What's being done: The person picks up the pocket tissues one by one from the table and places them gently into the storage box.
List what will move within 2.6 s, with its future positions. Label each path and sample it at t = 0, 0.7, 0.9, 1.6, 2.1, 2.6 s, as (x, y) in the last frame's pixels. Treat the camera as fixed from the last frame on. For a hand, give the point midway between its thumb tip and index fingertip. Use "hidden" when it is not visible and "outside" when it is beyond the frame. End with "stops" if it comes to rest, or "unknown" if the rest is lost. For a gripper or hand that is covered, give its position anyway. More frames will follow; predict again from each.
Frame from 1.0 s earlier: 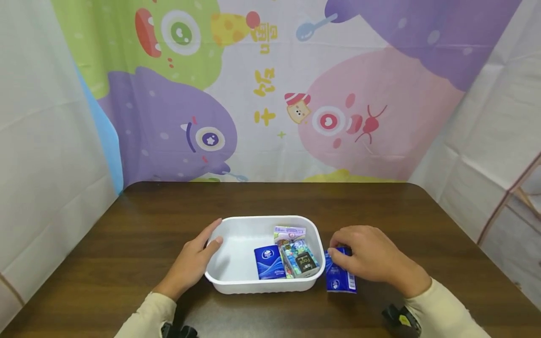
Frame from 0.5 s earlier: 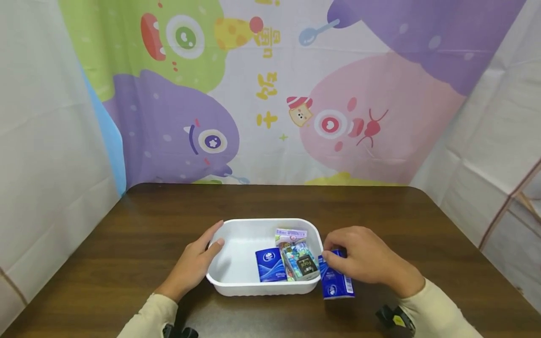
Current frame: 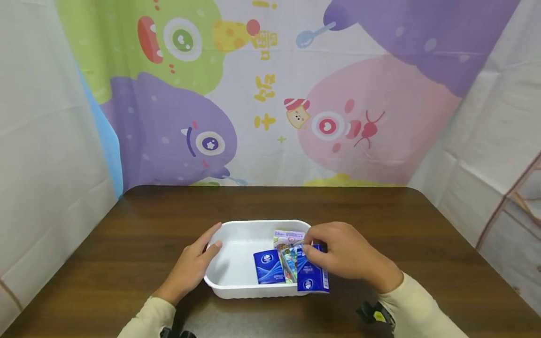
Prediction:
blue pocket tissue pack: (312, 270) (282, 254) (276, 246) (252, 244) (243, 251) (242, 264)
right hand: (300, 245) (278, 232) (275, 226) (257, 227) (248, 233) (244, 241)

